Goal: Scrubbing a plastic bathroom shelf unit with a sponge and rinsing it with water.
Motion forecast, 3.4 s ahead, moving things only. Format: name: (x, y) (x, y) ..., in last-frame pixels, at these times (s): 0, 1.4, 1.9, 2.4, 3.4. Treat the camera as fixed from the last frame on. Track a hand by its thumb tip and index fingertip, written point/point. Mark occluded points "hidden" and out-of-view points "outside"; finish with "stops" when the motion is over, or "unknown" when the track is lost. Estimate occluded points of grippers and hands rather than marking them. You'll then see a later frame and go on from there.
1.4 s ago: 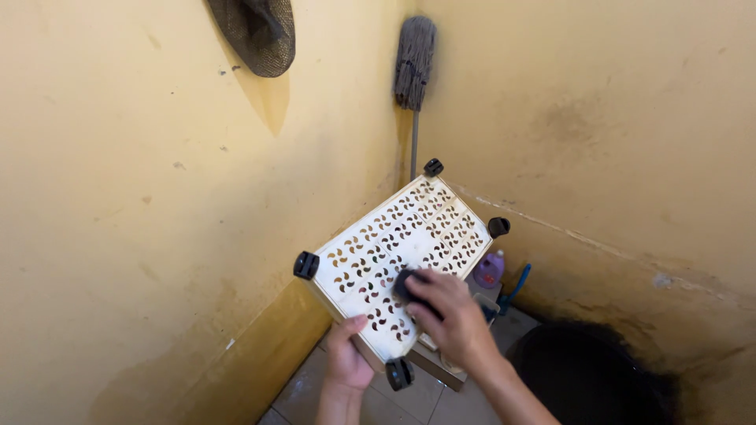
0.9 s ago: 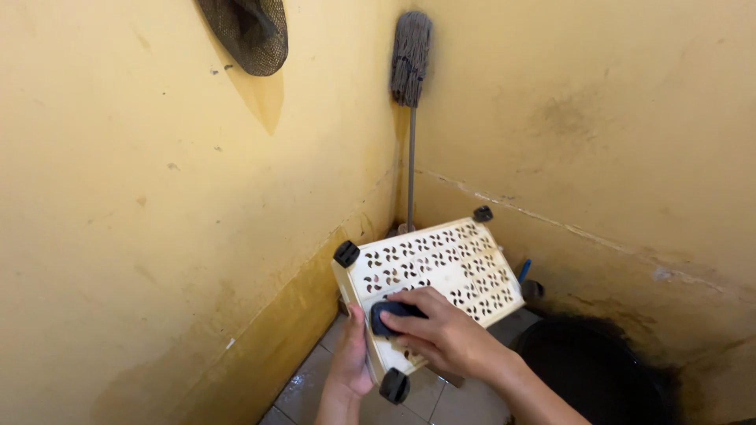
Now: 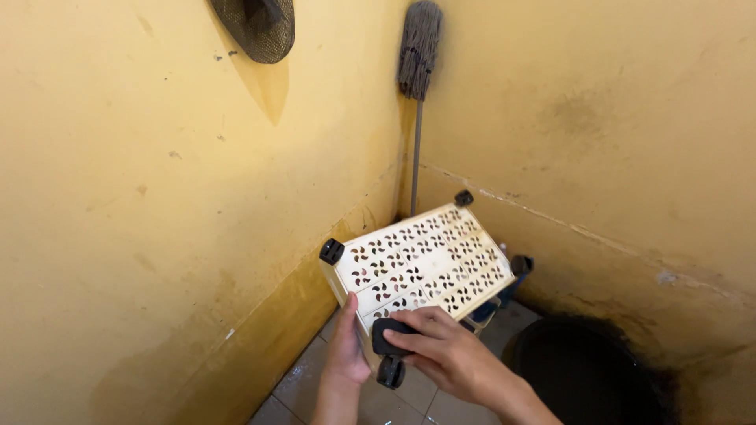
white perforated plastic shelf tray with black wheels: (421, 274) (429, 273) (423, 264) (435, 298) (431, 295)
black scrubbing brush: (395, 336) (391, 311) (423, 319) (459, 235) (451, 243)
left hand: (350, 294)/(380, 282) (376, 327)/(383, 289) (372, 328)/(384, 289) (391, 344)/(402, 302) (393, 345)/(400, 307)
right hand: (408, 365)/(389, 332) (407, 341)/(390, 311) (440, 346)/(422, 317) (455, 252)/(460, 227) (444, 261)/(452, 236)

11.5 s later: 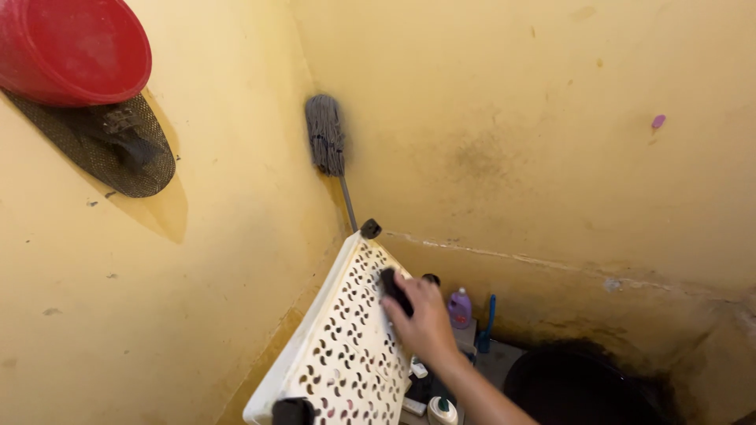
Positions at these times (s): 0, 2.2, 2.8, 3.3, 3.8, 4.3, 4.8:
white perforated plastic shelf tray with black wheels: hidden (323, 339) hidden hidden (321, 322) (296, 324) (302, 332)
black scrubbing brush: (393, 289) (393, 296) (329, 395) (389, 245) (345, 361) (326, 411) (365, 238)
right hand: (386, 303)/(399, 276) (391, 321)/(392, 291) (335, 419)/(331, 386) (381, 264)/(389, 245) (353, 387)/(352, 359) outside/(330, 402) (359, 253)/(366, 236)

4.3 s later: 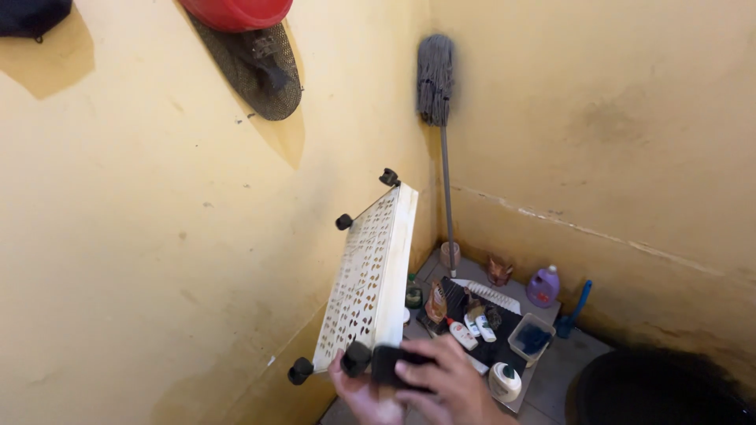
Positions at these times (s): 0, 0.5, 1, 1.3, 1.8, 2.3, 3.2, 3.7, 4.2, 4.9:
white perforated plastic shelf tray with black wheels: (372, 277) (376, 286) (381, 294) (383, 299) (393, 325) (419, 263) (418, 307) (424, 283) (426, 312) (420, 319)
black scrubbing brush: (398, 367) (456, 206) (427, 278) (435, 329) (440, 329) (461, 278) (494, 221) (406, 318) (504, 224) (467, 266)
right hand: (404, 392)/(404, 360) (448, 220)/(458, 203) (423, 298)/(435, 279) (434, 348)/(441, 325) (439, 353)/(439, 321) (460, 299)/(462, 265) (480, 241)/(486, 220) (409, 344)/(409, 315) (493, 233)/(505, 219) (462, 278)/(468, 261)

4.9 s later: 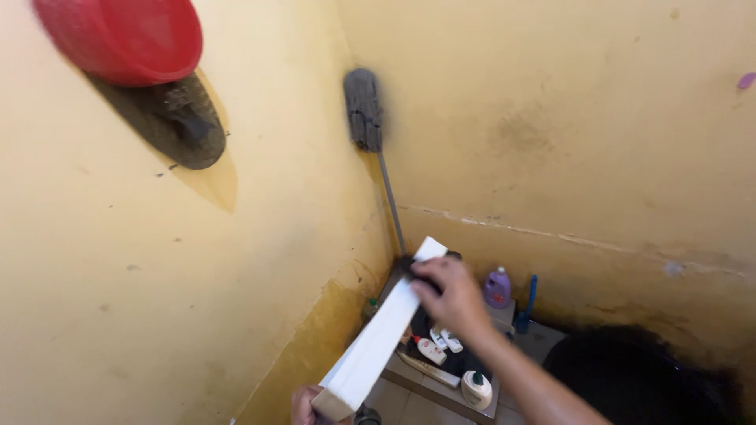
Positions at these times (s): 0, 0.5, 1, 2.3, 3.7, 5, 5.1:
white perforated plastic shelf tray with black wheels: (384, 331) (382, 322) (393, 340) (359, 324) (364, 319) (340, 297) (342, 293)
black scrubbing brush: (418, 274) (453, 230) (440, 243) (384, 237) (381, 269) (331, 361) (332, 347)
left hand: (340, 385)/(331, 393) outside outside/(362, 411) (354, 359)/(345, 350) (353, 365)/(347, 352) (341, 338)/(329, 336) (345, 339)/(330, 337)
right hand: (415, 286)/(419, 269) (448, 251)/(462, 227) (430, 264)/(454, 237) (379, 256)/(391, 228) (378, 288)/(391, 260) (334, 391)/(333, 344) (337, 380)/(333, 335)

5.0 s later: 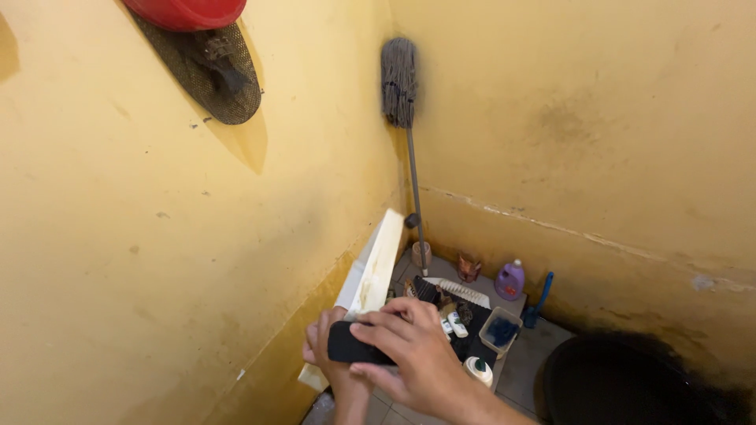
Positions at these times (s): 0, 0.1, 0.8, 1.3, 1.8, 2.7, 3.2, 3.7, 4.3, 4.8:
white perforated plastic shelf tray with black wheels: (366, 283) (369, 280) (403, 295) (414, 278) (408, 306) (424, 304) (452, 296) (426, 277) (433, 294) (424, 293)
black scrubbing brush: (357, 342) (359, 329) (414, 262) (399, 293) (436, 261) (453, 228) (390, 305) (391, 328) (385, 331) (402, 370)
left hand: (363, 323)/(352, 319) (367, 324)/(353, 320) (377, 357)/(359, 343) (374, 364)/(357, 343) (383, 366)/(360, 356) (386, 366)/(354, 326) (375, 369)/(368, 324) (357, 321)/(358, 305) (360, 318)/(358, 306) (355, 310)/(353, 297)
right hand: (356, 372)/(360, 327) (360, 362)/(360, 317) (407, 274)/(417, 255) (398, 319)/(405, 291) (428, 273)/(440, 257) (439, 242)/(452, 211) (388, 328)/(382, 303) (401, 347)/(400, 315) (401, 354)/(379, 329) (427, 378)/(394, 381)

